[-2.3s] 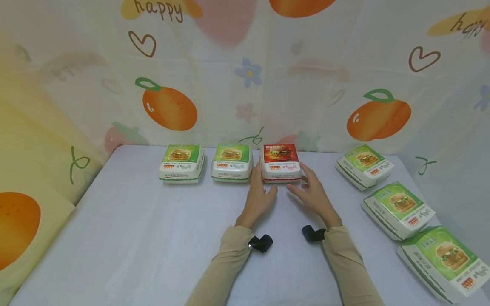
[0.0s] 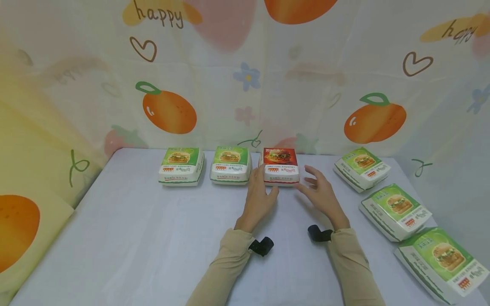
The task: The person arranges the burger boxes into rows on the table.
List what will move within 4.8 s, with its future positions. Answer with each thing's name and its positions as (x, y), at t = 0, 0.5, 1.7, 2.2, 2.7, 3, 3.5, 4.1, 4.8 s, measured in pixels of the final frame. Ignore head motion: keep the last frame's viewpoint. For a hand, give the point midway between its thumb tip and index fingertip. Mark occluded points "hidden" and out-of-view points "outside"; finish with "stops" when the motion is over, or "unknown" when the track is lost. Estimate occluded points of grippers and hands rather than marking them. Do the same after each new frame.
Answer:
green burger box: (362, 168) (362, 168) (362, 168) (361, 169) (361, 168) (361, 169) (358, 171) (351, 175) (347, 172)
left hand: (265, 175) (271, 173) (309, 177) (322, 178) (332, 178) (333, 177) (336, 179) (332, 184) (330, 178)
right hand: (295, 175) (306, 172) (343, 159) (353, 162) (359, 164) (361, 166) (358, 171) (357, 173) (353, 171)

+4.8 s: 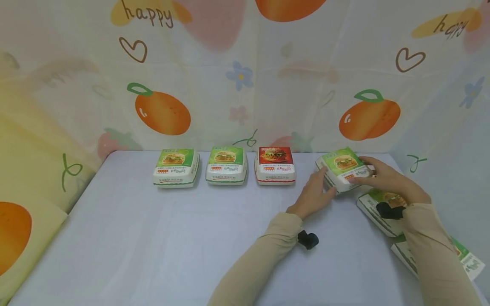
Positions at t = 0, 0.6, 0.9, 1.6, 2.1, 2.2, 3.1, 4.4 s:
green burger box: (343, 169) (344, 164) (342, 163) (332, 163) (316, 168) (312, 169) (281, 178) (231, 193)
left hand: (326, 176) (325, 170) (323, 168) (310, 169) (294, 174) (290, 176) (255, 183) (209, 200)
right hand: (349, 169) (352, 168) (351, 167) (343, 167) (328, 174) (324, 176) (293, 184) (242, 198)

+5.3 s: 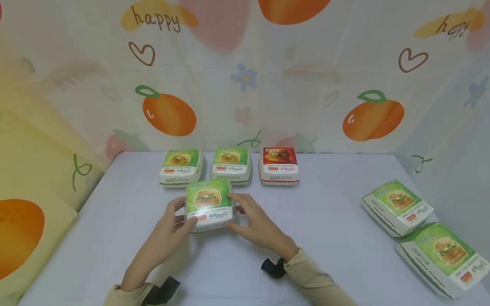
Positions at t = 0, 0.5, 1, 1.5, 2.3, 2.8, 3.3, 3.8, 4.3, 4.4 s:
green burger box: (210, 205) (198, 207) (186, 210) (174, 212) (167, 209) stops
left hand: (188, 206) (177, 207) (165, 210) (153, 209) (145, 205) (145, 205) (143, 204) (138, 197) (163, 196) (170, 196)
right hand: (221, 209) (211, 211) (199, 214) (189, 219) (182, 222) (184, 224) (186, 221) (196, 216) (223, 205) (228, 203)

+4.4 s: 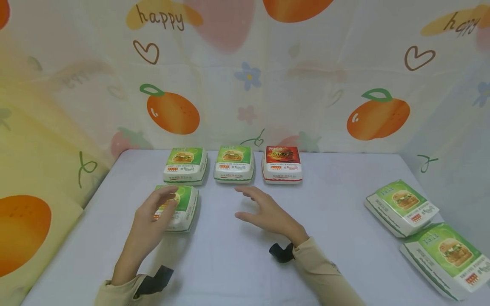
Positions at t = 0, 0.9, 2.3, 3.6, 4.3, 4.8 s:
green burger box: (402, 207) (402, 207) (402, 207) (399, 207) (395, 206) (379, 204)
green burger box: (449, 260) (449, 260) (449, 260) (449, 260) (449, 260) (427, 247)
left hand: (173, 194) (233, 203) (288, 204) (323, 214) (337, 219) (336, 217)
right hand: (231, 201) (280, 191) (357, 185) (404, 196) (402, 201) (385, 199)

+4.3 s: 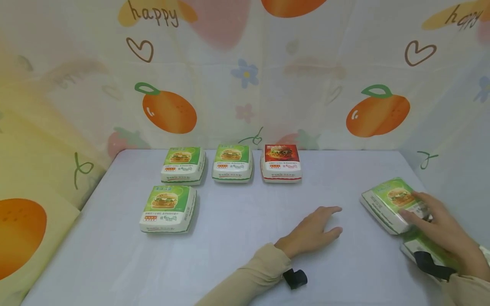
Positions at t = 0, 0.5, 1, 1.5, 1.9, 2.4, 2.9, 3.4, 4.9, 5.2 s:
green burger box: (395, 205) (379, 203) (370, 205) (362, 204) (356, 201) (350, 199) (343, 199) (332, 201) (289, 202) (280, 203)
green burger box: (430, 255) (429, 248) (432, 247) (437, 246) stops
left hand: (336, 218) (335, 216) (340, 215) (339, 213) (333, 208) (327, 204) (318, 200) (308, 201) (268, 200) (258, 198)
right hand: (403, 199) (385, 197) (377, 199) (371, 198) (364, 201) (359, 204) (352, 202) (341, 203) (296, 204) (287, 205)

